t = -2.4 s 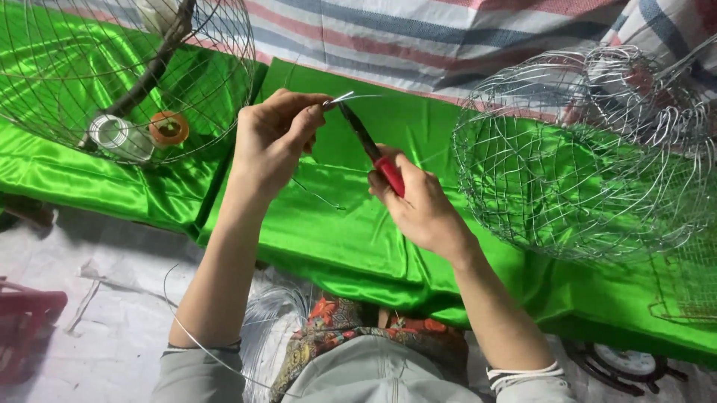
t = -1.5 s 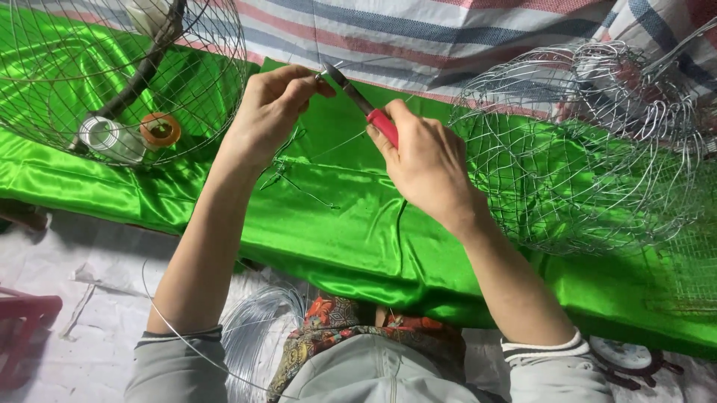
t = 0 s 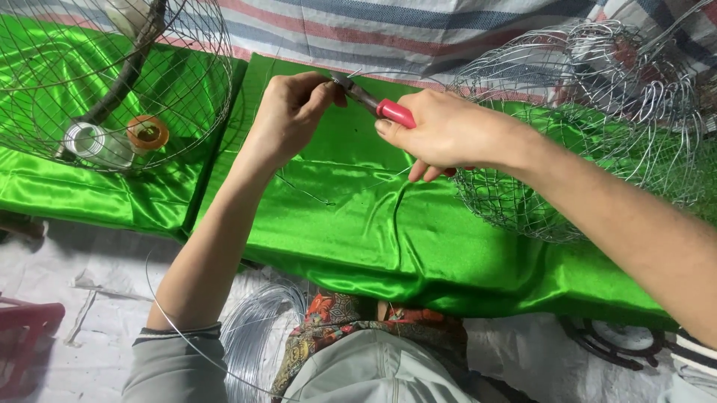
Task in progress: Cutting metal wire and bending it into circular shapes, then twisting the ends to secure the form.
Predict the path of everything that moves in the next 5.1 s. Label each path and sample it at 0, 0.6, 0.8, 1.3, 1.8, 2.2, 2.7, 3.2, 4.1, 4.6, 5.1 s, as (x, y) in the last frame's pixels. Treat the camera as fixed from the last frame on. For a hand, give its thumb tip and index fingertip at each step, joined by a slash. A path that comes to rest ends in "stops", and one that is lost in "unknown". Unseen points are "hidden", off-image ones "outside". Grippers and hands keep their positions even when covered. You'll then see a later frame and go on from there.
red-handled pliers: (383, 109) (385, 108) (386, 109) (388, 107) (386, 106) (387, 104) (387, 114) (393, 118) (394, 122) (392, 120) (394, 126)
right hand: (387, 128)/(408, 147) (392, 126)/(411, 147) (391, 126)/(419, 153) (392, 117)/(421, 146) (392, 122)/(417, 151) (389, 119)/(411, 149) (389, 127)/(401, 143) (398, 134)/(406, 147) (393, 134)/(393, 144) stops

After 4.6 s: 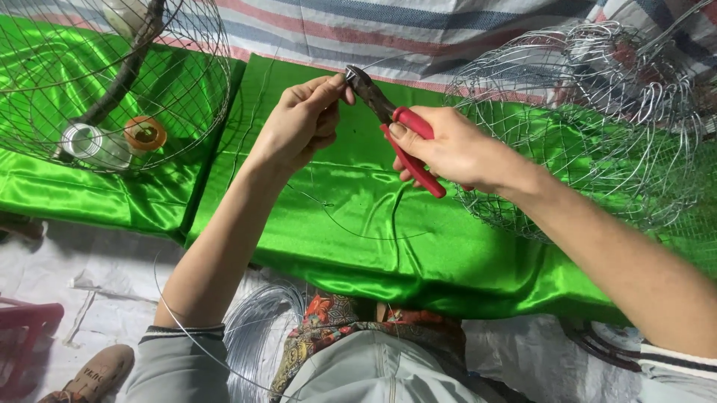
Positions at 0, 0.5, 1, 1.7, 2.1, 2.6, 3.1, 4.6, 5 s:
red-handled pliers: (392, 121) (394, 126) (396, 124) (395, 132) (395, 132) (399, 132) (399, 135) (410, 128) (418, 130)
thin silver wire loop: (347, 76) (350, 81) (351, 81) (354, 90) (352, 84) (355, 85) (354, 87) stops
left hand: (336, 76)/(348, 101) (335, 84)/(348, 105) (340, 82)/(353, 104) (345, 91)/(356, 113) (341, 86)/(355, 111) (345, 85)/(360, 113) (343, 90)/(348, 119) (347, 99)/(371, 107) (349, 97)/(367, 105)
right hand: (396, 133)/(396, 147) (394, 134)/(391, 148) (397, 128)/(396, 144) (396, 136)/(395, 158) (395, 145)/(397, 168) (398, 149)/(407, 164) (399, 155)/(407, 173) (408, 147)/(407, 161) (418, 149)/(422, 165)

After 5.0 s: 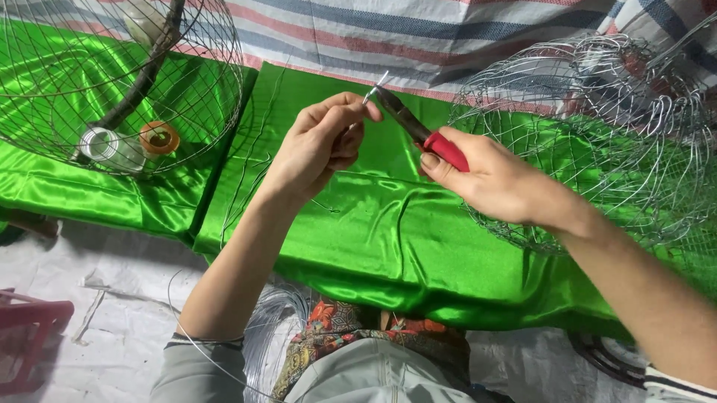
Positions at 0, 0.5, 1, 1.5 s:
red-handled pliers: (426, 138) (424, 129) (423, 118) (424, 132)
thin silver wire loop: (366, 98) (365, 92) (368, 81) (371, 93)
left hand: (358, 105)/(376, 113) (351, 93)/(377, 109) (353, 82)/(370, 104) (360, 92)/(368, 119)
right hand: (426, 156)/(429, 172) (430, 145)/(443, 165) (428, 136)/(435, 150) (430, 151)/(451, 166)

